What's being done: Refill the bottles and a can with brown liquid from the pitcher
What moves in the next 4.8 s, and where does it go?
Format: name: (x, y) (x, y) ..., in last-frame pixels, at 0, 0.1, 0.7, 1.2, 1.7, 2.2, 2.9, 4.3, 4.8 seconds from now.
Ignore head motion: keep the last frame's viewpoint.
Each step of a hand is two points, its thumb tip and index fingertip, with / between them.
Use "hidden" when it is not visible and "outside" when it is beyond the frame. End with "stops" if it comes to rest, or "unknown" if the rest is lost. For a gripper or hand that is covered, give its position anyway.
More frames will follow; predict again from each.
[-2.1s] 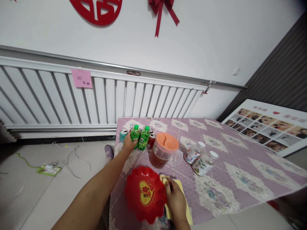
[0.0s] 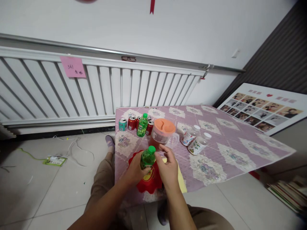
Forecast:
green bottle cap: (152, 149) (152, 150) (152, 149) (152, 149) (152, 150) (152, 150) (152, 150) (166, 163) (166, 167)
right hand: (157, 152)/(158, 146) (151, 151)/(156, 143) (150, 150)/(153, 143) (149, 151)/(157, 141) (149, 151)/(158, 140) (150, 151)/(157, 141) (148, 151)/(154, 146) (163, 164)/(165, 159) (163, 167)/(164, 162)

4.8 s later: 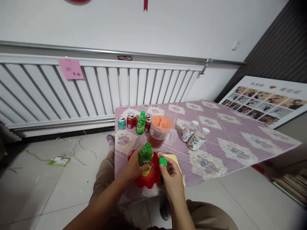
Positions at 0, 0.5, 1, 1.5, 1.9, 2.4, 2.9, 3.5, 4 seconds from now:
green bottle cap: (163, 162) (154, 169) (139, 178) (133, 177) (130, 178) (132, 180) (134, 178) (133, 180) (128, 169)
left hand: (147, 165)/(144, 148) (143, 173)/(144, 165) (139, 183)/(140, 176) (134, 180)/(137, 172) (132, 183)/(134, 175) (131, 184)/(136, 177) (132, 180)/(134, 176) (132, 190)/(133, 179) (128, 174)/(132, 168)
right hand: (160, 162)/(162, 157) (153, 171)/(153, 163) (145, 186)/(135, 173) (138, 182)/(132, 171) (136, 184)/(129, 171) (135, 186)/(129, 174) (135, 183)/(129, 174) (139, 188)/(131, 178) (135, 183)/(131, 174)

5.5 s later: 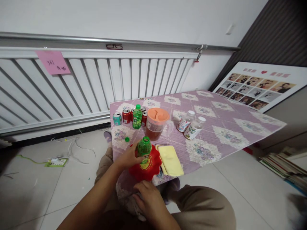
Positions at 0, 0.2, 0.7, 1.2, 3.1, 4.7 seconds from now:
clear pitcher with orange lid: (156, 124) (156, 124) (156, 124) (156, 124) (176, 144) (163, 143)
left hand: (144, 159)/(143, 139) (146, 161)/(143, 141) (148, 162)/(144, 147) (150, 162)/(144, 148) unknown
right hand: (137, 196)/(132, 191) (138, 196)/(133, 191) (167, 160)/(166, 159) (173, 122)/(172, 126) (191, 125)/(199, 137) (166, 122)/(186, 131)

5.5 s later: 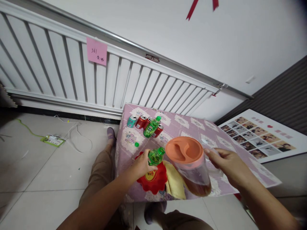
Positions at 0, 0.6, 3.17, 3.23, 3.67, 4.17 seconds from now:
right hand: (200, 148)/(211, 160) (199, 146)/(216, 161) (198, 146)/(205, 157) (198, 146)/(205, 157) unknown

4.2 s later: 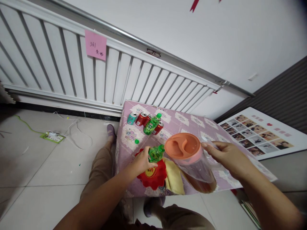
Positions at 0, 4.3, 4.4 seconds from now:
right hand: (199, 143)/(213, 156) (197, 142)/(203, 153) (197, 142)/(203, 153)

